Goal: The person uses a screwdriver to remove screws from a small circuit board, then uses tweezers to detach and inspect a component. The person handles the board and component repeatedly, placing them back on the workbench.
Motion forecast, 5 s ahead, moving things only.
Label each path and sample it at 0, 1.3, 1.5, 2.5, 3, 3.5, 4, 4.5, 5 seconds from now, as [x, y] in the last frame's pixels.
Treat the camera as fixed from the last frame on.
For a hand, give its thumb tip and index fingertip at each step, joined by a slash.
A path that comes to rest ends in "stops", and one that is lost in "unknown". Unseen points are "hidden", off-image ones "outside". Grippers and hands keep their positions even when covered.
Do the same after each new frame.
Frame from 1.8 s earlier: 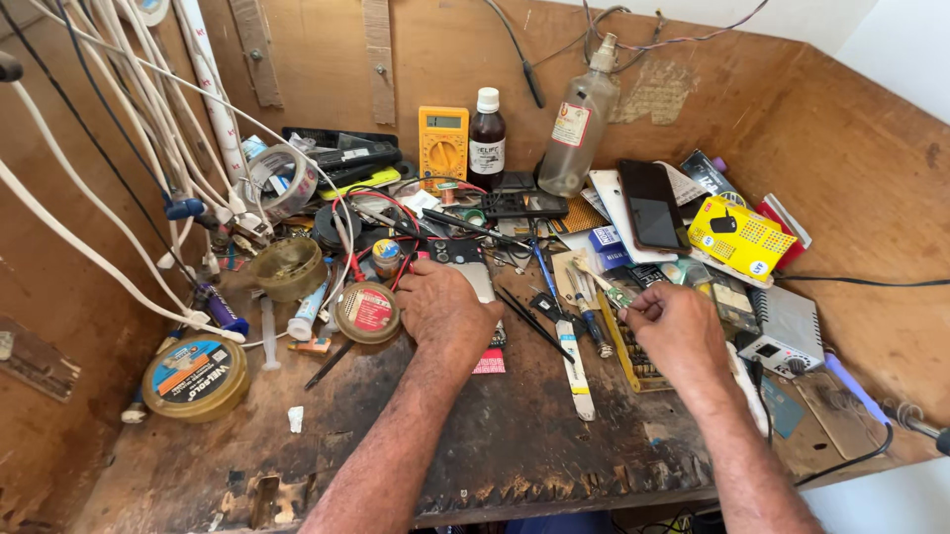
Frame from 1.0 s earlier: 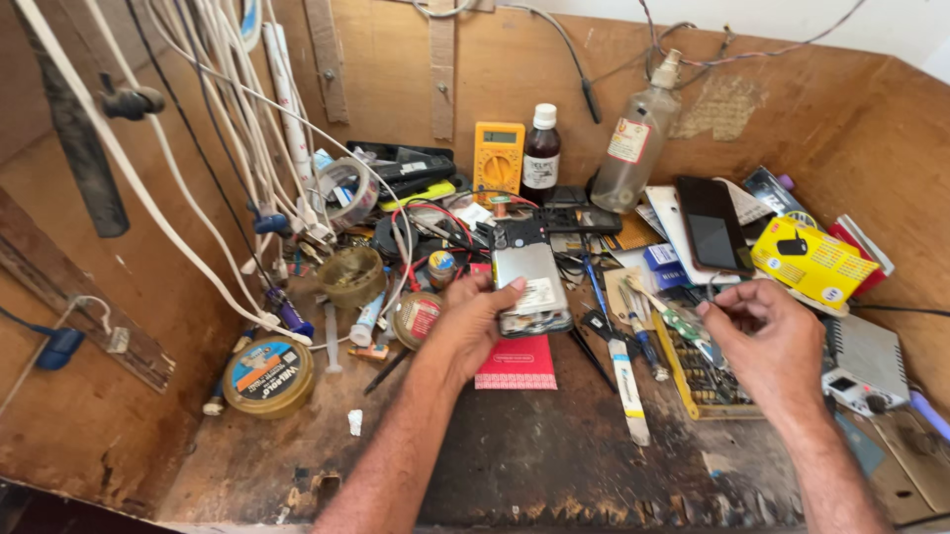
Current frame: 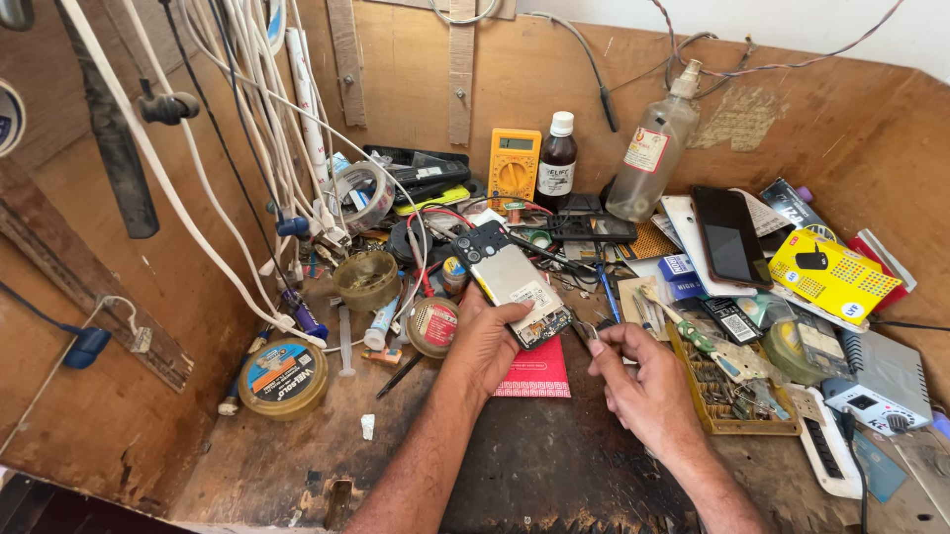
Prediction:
metal tweezers: [597, 340] [567, 348] [566, 350] [578, 335] [631, 331] [591, 301] [582, 296] [618, 284] [636, 307]
left hand: [528, 302]/[510, 260] [533, 331]/[508, 266] [532, 332]/[507, 268] [532, 335]/[506, 265] [531, 336]/[508, 268] [505, 302]/[489, 265] [501, 300]/[489, 265] [504, 299]/[494, 266] [525, 292]/[513, 264]
right hand: [594, 351]/[595, 346] [569, 356]/[571, 360] [568, 359]/[570, 360] [575, 354]/[581, 352] [618, 332]/[625, 334] [572, 312]/[594, 305] [564, 311]/[582, 308] [589, 298]/[597, 295] [601, 315]/[605, 314]

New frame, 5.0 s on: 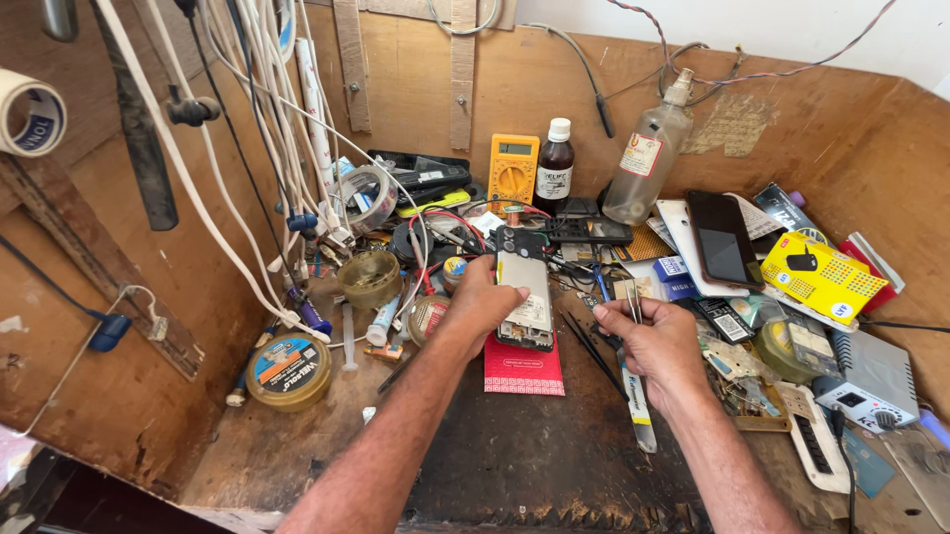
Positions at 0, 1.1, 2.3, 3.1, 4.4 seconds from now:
metal tweezers: [635, 306] [621, 318] [623, 329] [626, 335] [611, 330]
small circuit board: [589, 303] [581, 317] [573, 322] [564, 316] [557, 329]
left hand: [527, 291]/[515, 264] [518, 274]/[506, 240] [555, 311]/[560, 303] [553, 319]/[553, 281] [545, 324]/[550, 312]
right hand: [600, 314]/[604, 312] [591, 324]/[592, 320] [588, 328]/[586, 318] [589, 334]/[590, 319] [577, 335]/[576, 333]

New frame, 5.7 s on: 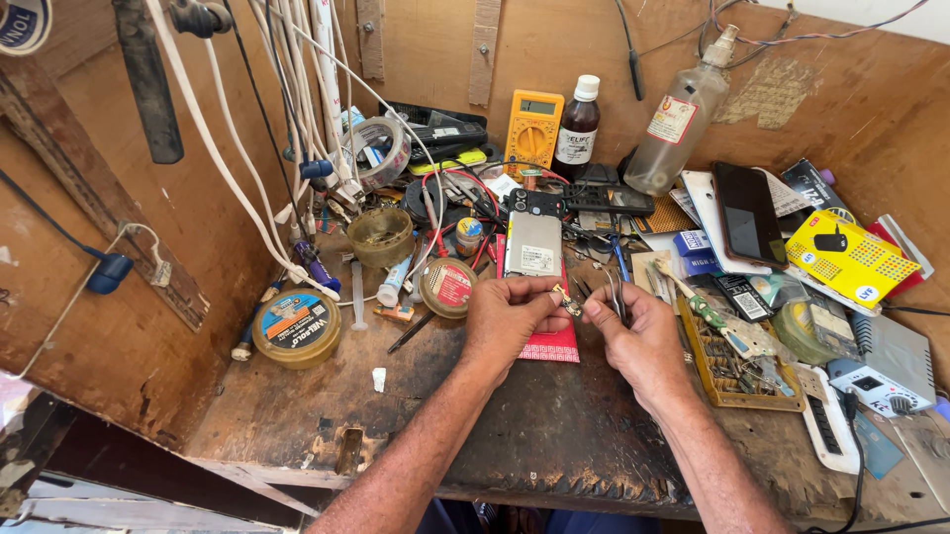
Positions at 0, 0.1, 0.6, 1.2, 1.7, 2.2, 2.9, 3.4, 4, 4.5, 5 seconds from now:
metal tweezers: [617, 300] [617, 299] [605, 294] [603, 322] [605, 326] [603, 325] [597, 315] [599, 328] [595, 327] [594, 310] [599, 329]
right hand: [589, 307]/[588, 310] [591, 305]/[587, 308] [608, 294]/[594, 301] [591, 320]/[589, 309] [590, 322]/[588, 311] [588, 324]/[588, 315] [592, 323]/[593, 312] [585, 328]/[585, 316] [585, 326]/[587, 315] [590, 319]/[592, 311] [584, 328]/[586, 318]

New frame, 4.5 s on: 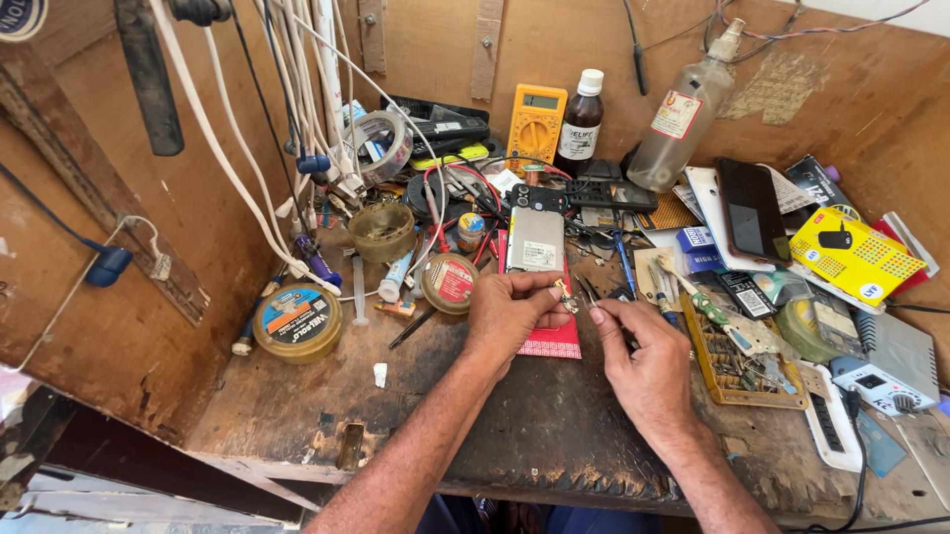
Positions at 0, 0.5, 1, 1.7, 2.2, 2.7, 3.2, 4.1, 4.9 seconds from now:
metal tweezers: [598, 306] [603, 325] [602, 325] [601, 308] [596, 301] [606, 326] [601, 321] [598, 313] [604, 300]

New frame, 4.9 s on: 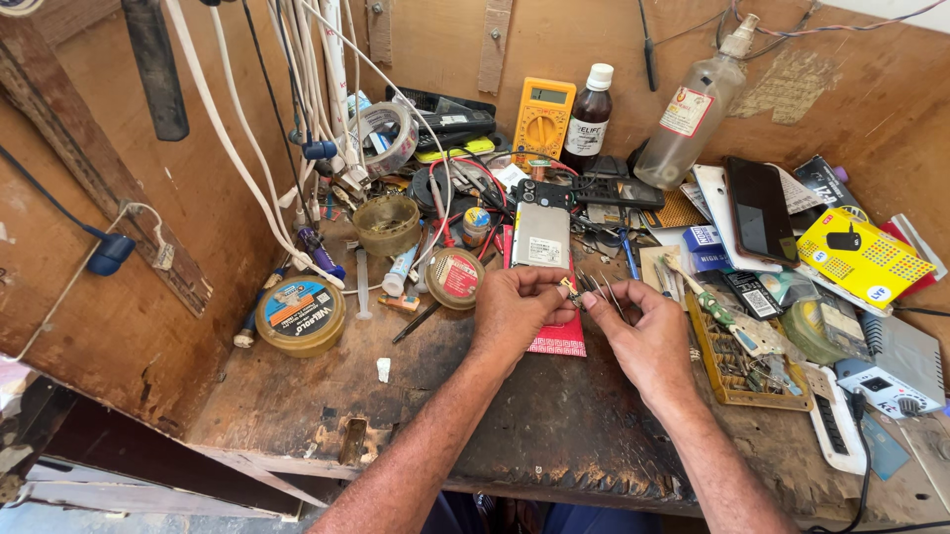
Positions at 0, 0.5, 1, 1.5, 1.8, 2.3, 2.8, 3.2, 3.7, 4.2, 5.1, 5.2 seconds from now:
metal tweezers: [610, 297] [604, 296] [623, 287] [630, 288] [630, 288] [629, 289] [654, 296] [643, 296] [652, 295] stops
right hand: [589, 302]/[597, 301] [587, 299]/[594, 302] [600, 292]/[600, 299] [606, 291]/[604, 298] [606, 292]/[605, 299] [604, 294]/[603, 299] [600, 299]/[613, 299] [592, 298]/[592, 288] [600, 289]/[596, 276] [606, 297]/[610, 293] [598, 297]/[597, 282] [599, 297]/[596, 282]

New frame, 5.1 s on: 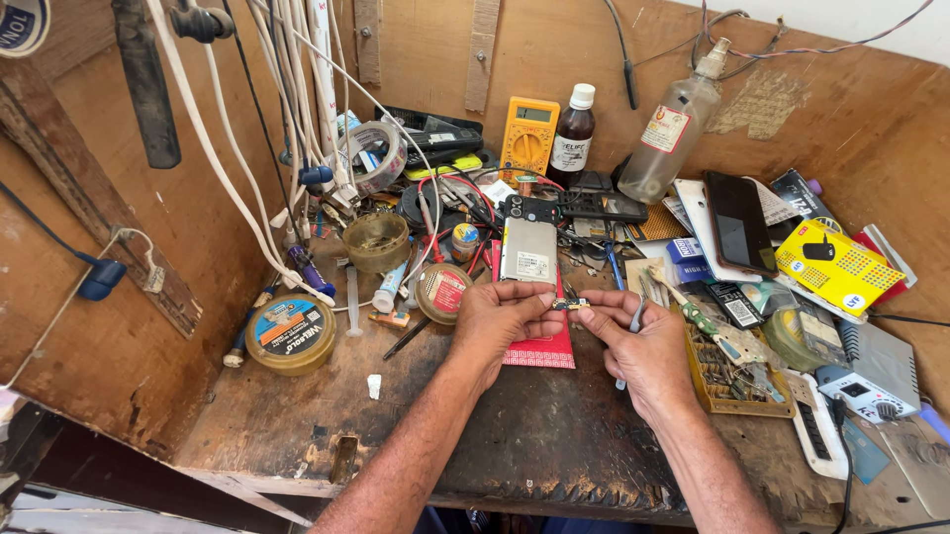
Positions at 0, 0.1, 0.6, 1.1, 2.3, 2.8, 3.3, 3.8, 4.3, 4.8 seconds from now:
metal tweezers: [638, 317] [638, 317] [638, 318] [639, 319] [645, 319] [627, 304] [626, 314] [622, 328] [625, 327] [629, 324]

